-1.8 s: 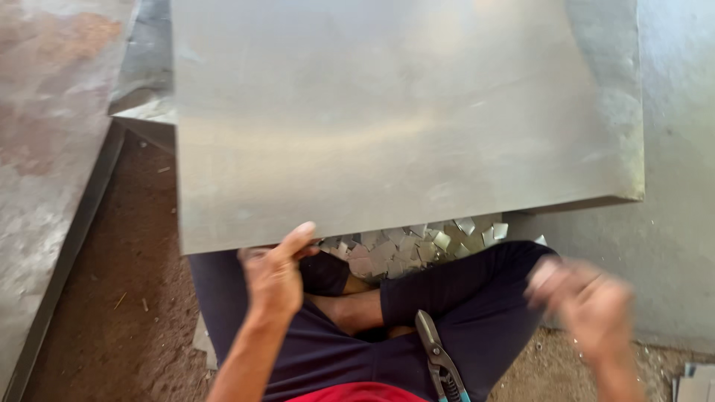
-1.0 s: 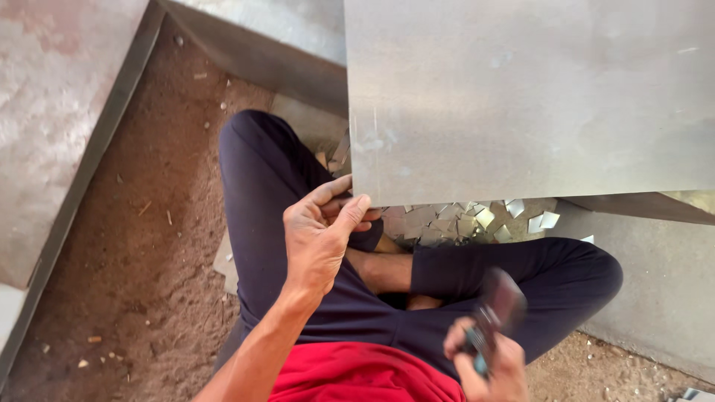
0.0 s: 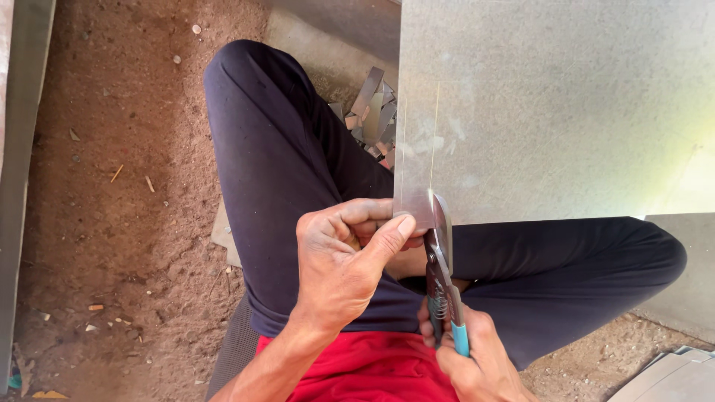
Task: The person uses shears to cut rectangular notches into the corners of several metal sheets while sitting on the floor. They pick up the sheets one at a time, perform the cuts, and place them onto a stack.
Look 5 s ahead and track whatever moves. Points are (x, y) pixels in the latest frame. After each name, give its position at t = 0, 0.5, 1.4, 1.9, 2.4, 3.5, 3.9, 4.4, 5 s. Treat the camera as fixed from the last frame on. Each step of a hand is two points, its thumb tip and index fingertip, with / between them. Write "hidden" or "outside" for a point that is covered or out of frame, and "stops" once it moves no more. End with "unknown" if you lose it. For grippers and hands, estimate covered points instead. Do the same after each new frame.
flat silver metal sheet: (553, 109) (626, 120) (520, 129) (512, 114) (507, 111) (635, 147) (650, 159) (544, 123) (559, 153)
teal-handled metal shears: (442, 279) (465, 284) (558, 337) (573, 338) (544, 344) (482, 305) (481, 305) (591, 385) (592, 347)
left hand: (407, 217)/(412, 206) (440, 116)/(418, 167) (595, 283)/(592, 276) (625, 264)/(600, 254) (437, 146)/(418, 131) (461, 236)/(458, 232) (489, 150)/(459, 195) (628, 294)/(618, 289) (643, 297)/(638, 292)
right hand: (445, 347)/(424, 321) (468, 348)/(458, 339) (524, 397)/(506, 347) (546, 383)/(547, 365) (510, 379)/(506, 372) (471, 374)/(455, 350) (468, 373)/(466, 370) outside/(521, 358) (534, 389)/(528, 352)

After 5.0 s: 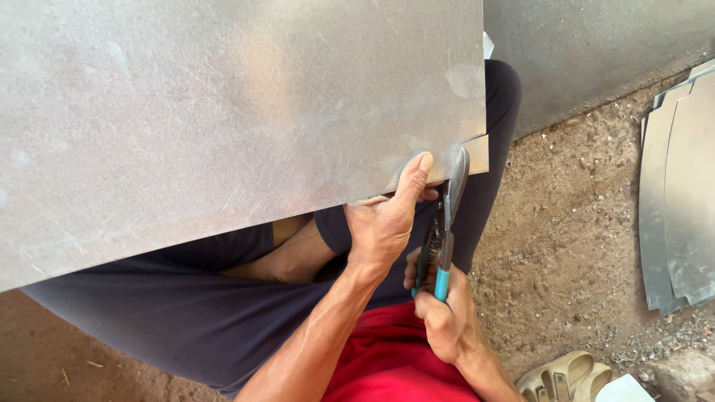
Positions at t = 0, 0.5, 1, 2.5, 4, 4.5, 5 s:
flat silver metal sheet: (235, 117) (213, 106) (147, 93) (159, 129) (225, 130) (178, 124) (227, 110)
teal-handled metal shears: (445, 229) (475, 215) (455, 235) (299, 262) (442, 237) (480, 255) (421, 254)
left hand: (424, 164)/(426, 159) (439, 146)/(427, 143) outside/(15, 187) (160, 282)/(170, 274) (414, 187)/(416, 177) (445, 188)/(427, 170) outside/(19, 272)
right hand: (425, 300)/(413, 268) (481, 269)/(484, 261) (447, 287)/(447, 284) (327, 326)/(325, 319) (441, 301)/(434, 299) (467, 306)/(460, 294) (432, 318)/(421, 312)

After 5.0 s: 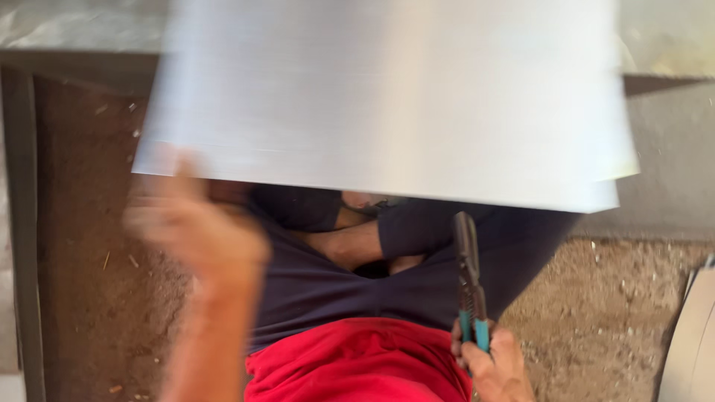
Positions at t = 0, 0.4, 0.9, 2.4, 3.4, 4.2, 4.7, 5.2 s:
flat silver metal sheet: (391, 95) (464, 94) (440, 96) (382, 92) (329, 29) (410, 117) (524, 72) (690, 221)
teal-handled metal shears: (470, 285) (408, 277) (404, 259) (503, 256) (453, 314) stops
left hand: (184, 157)/(193, 157) (339, 200)/(345, 198) (346, 196)/(350, 194) (515, 189)/(517, 184) (506, 231)/(496, 210) (233, 175)/(207, 144) (370, 170)/(359, 114) (610, 238)/(595, 224)
right hand: (467, 346)/(456, 337) (415, 352)/(393, 317) (406, 329)/(395, 313) (471, 308)/(463, 282) (511, 286)/(508, 272) (573, 299)/(573, 283) (629, 280)/(643, 272) (592, 342)/(591, 337)

